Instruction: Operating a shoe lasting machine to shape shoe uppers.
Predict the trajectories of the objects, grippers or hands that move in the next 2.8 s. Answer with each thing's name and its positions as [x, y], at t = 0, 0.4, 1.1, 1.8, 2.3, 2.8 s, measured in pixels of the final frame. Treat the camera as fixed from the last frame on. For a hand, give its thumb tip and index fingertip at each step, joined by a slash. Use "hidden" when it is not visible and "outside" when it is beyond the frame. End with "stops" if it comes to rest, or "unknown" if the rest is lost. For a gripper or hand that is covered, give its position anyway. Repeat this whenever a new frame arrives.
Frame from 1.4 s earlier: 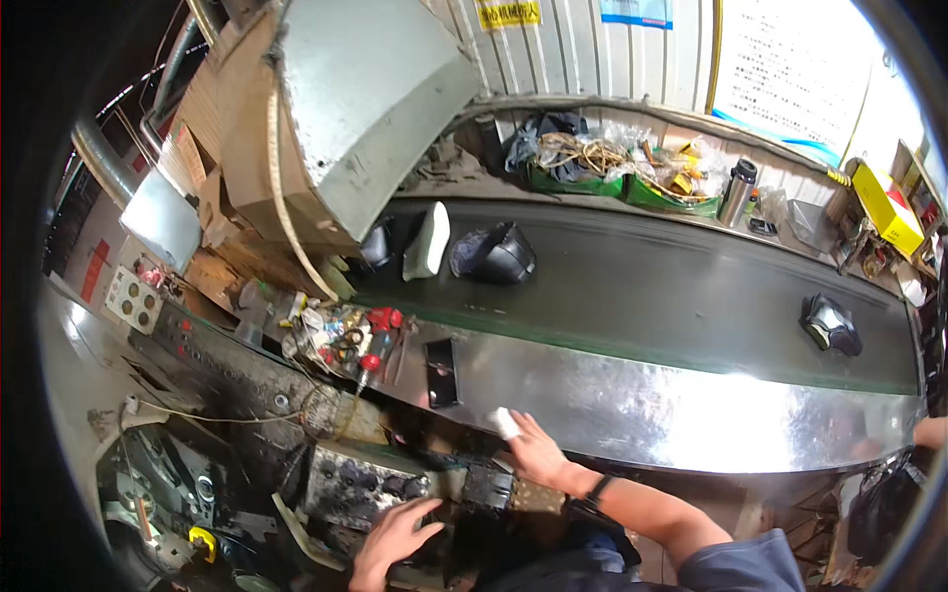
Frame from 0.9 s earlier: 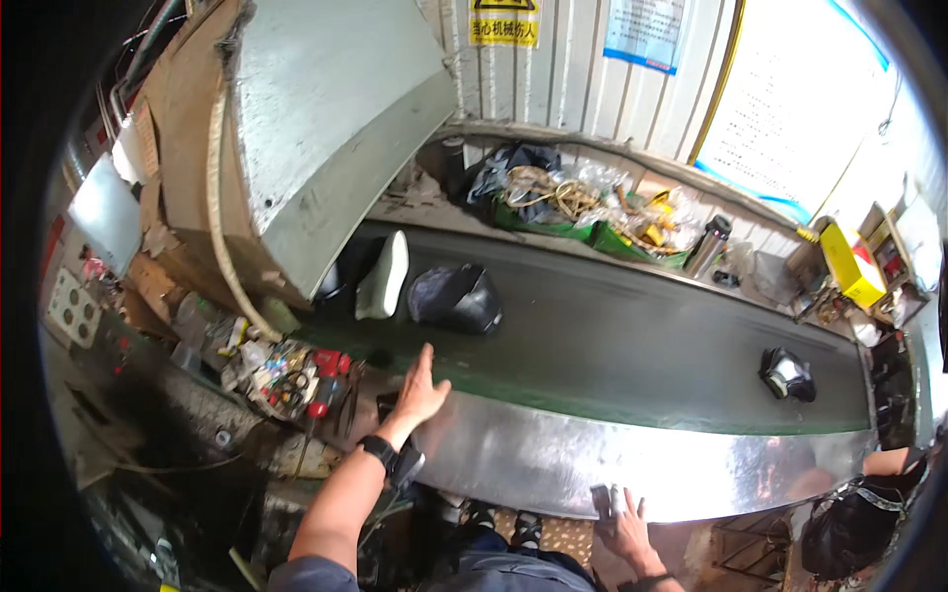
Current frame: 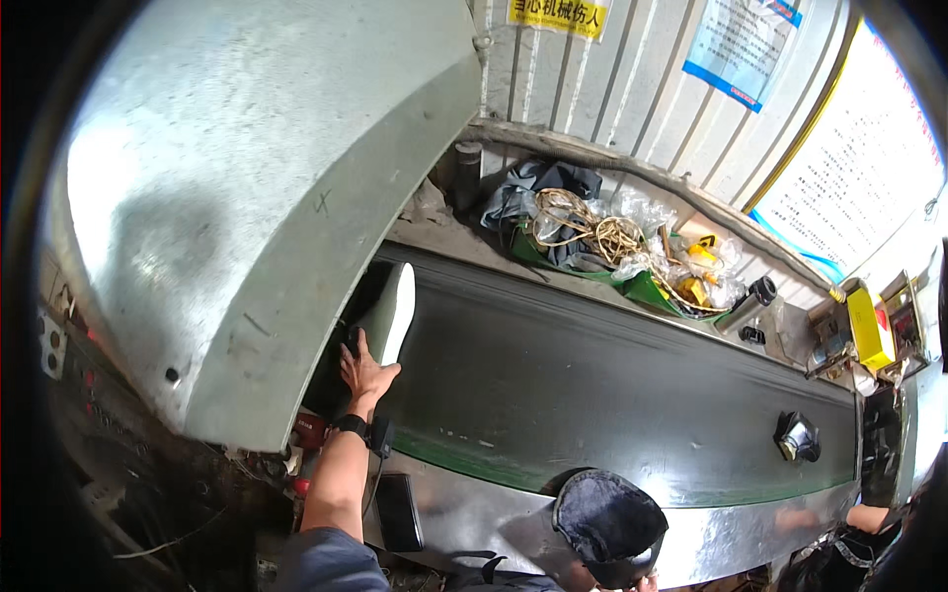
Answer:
black leather shoe upper: [609, 525] [628, 541] [650, 563] [551, 549] [550, 559] [540, 590]
green shoe last with white insole: [388, 314] [434, 402] [578, 572] outside outside outside
left hand: [398, 365]/[360, 329] [424, 428]/[429, 390] outside/[589, 589] [538, 488]/[526, 489] [562, 520]/[536, 509] [535, 569]/[515, 558]
right hand: outside/[633, 577] outside/[644, 572] [688, 588]/[681, 576] outside/[614, 576] outside/[596, 588] outside/[579, 577]

